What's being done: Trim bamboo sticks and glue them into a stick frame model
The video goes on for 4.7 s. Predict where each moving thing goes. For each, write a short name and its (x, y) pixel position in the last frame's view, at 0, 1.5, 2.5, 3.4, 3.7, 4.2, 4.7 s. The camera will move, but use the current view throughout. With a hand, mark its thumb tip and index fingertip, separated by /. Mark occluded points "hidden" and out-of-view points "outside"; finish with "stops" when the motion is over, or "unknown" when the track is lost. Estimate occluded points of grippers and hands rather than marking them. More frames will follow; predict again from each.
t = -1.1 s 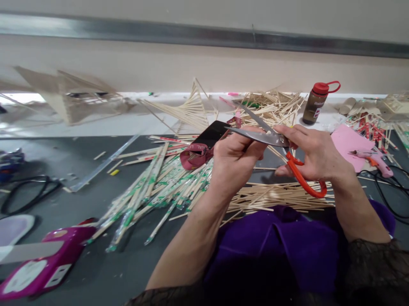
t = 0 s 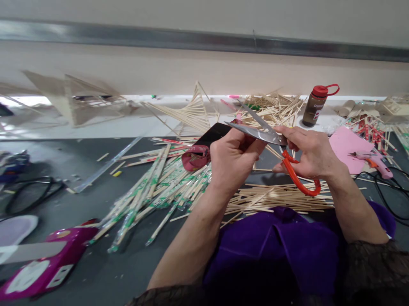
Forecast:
scissors with red and yellow handles: (280, 139) (283, 139) (284, 139) (289, 151) (292, 153) (268, 145) (286, 149)
bamboo stick: (262, 130) (265, 129) (265, 128) (269, 143) (271, 145) (252, 133) (266, 141)
left hand: (268, 139)/(263, 140) (263, 135)/(259, 141) (263, 135)/(262, 144) (273, 162)/(253, 169) (280, 160)/(255, 175) (254, 139)/(251, 149) (269, 155)/(256, 165)
right hand: (269, 167)/(273, 129) (271, 168)/(274, 131) (276, 163)/(278, 130) (285, 179)/(278, 147) (288, 182)/(280, 150) (263, 169)/(268, 139) (283, 174)/(278, 145)

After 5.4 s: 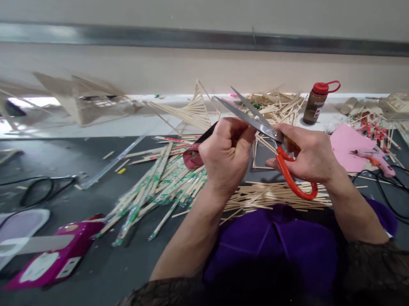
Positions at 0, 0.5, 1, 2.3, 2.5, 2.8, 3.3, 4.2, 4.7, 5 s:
scissors with red and yellow handles: (275, 135) (279, 139) (280, 143) (329, 151) (330, 152) (331, 152) (331, 152) (346, 159) (342, 166) (336, 169)
bamboo stick: (257, 119) (256, 124) (256, 149) (272, 142) (274, 143) (273, 140) (272, 140) (274, 140) (278, 144) (282, 145)
left hand: (253, 126)/(249, 128) (250, 131)/(249, 142) (262, 149)/(258, 159) (276, 147)/(282, 135) (278, 147)/(282, 137) (279, 145)/(283, 134) (278, 145)/(281, 134) (277, 143)/(283, 133) (282, 146)/(287, 136) (285, 150)/(291, 140)
right hand: (266, 158)/(271, 133) (267, 166)/(268, 135) (277, 158)/(280, 148) (333, 156)/(339, 150) (335, 160)/(338, 154) (335, 162)/(335, 156) (336, 162)/(334, 151) (349, 169)/(347, 160) (345, 177)/(344, 166) (336, 180)/(338, 171)

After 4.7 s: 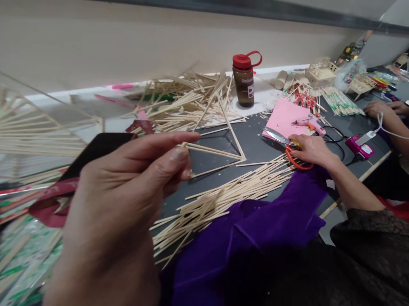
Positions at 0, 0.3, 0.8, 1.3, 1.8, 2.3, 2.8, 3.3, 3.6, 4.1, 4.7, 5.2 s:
bamboo stick: (184, 146) (192, 147) (182, 145) (216, 161) (82, 131) (172, 144) (211, 152) (179, 106) (164, 117) (166, 136) (207, 164) (218, 190)
left hand: (192, 148)/(195, 133) (201, 151)/(203, 136) (192, 150)/(194, 128) (224, 168)/(226, 146) (111, 146)/(99, 109) (184, 153)/(184, 125) (214, 160)/(215, 143) (122, 139)/(109, 146) (86, 130)/(78, 144) (114, 117)/(155, 137) (204, 144)/(212, 154) (223, 154)/(228, 164)
right hand: (291, 151)/(289, 141) (285, 157)/(285, 147) (292, 154)/(293, 146) (227, 207)/(220, 200) (298, 67)/(300, 78) (260, 92)/(262, 99) (208, 143)/(214, 146) (229, 64)/(227, 75) (232, 97)/(233, 109) (197, 135)/(213, 151) (200, 132)/(198, 137) (205, 137)/(208, 146)

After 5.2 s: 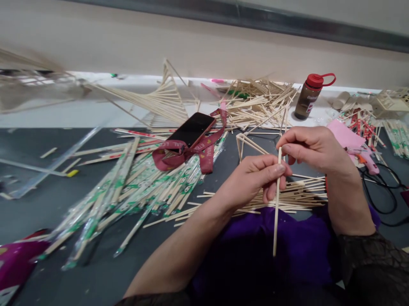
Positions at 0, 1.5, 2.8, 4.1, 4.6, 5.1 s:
bamboo stick: (277, 197) (273, 113) (260, 137) hidden hidden (255, 147)
left hand: (294, 169)/(289, 176) (232, 130)/(232, 126) (242, 148)/(236, 124) unknown
right hand: (281, 148)/(279, 155) (284, 137)/(288, 144) (271, 143)/(277, 150) (377, 169)/(371, 166) (371, 166)/(369, 167) (366, 160)/(368, 163)

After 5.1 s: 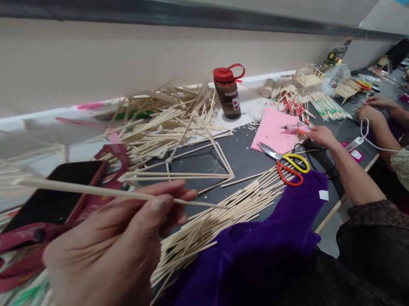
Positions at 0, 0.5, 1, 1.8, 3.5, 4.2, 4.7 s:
bamboo stick: (128, 195) (196, 188) (159, 184) (172, 196) (170, 200) stops
pink hot glue gun: (302, 128) (295, 55) (260, 103) hidden hidden hidden hidden
left hand: (176, 191)/(178, 186) (203, 186)/(212, 188) (181, 180)/(188, 176) (174, 184)/(187, 178) (176, 185)/(185, 180) (169, 184)/(180, 180) (171, 184)/(183, 180)
right hand: (305, 134)/(308, 136) (297, 78)/(292, 85) (253, 62)/(236, 64) (213, 136)/(214, 143) (215, 140)/(216, 133) unknown

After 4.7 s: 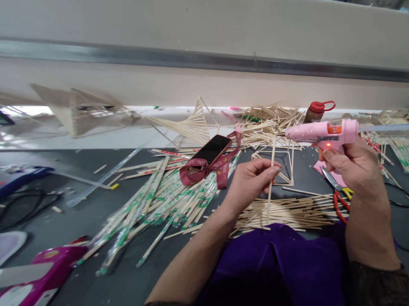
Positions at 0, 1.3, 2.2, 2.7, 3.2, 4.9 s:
bamboo stick: (271, 178) (271, 179) (271, 179) (271, 179) (271, 179) (282, 184)
pink hot glue gun: (326, 134) (326, 136) (326, 136) (327, 136) (333, 130) (351, 163)
left hand: (279, 168)/(280, 169) (280, 168)/(280, 169) (280, 168)/(280, 168) (281, 169)/(280, 169) (280, 168)/(282, 167) (292, 178)/(291, 177)
right hand: (324, 151)/(322, 153) (323, 153)/(322, 155) (322, 153)/(317, 148) (323, 153)/(319, 145) (327, 148)/(325, 148) (358, 171)/(354, 162)

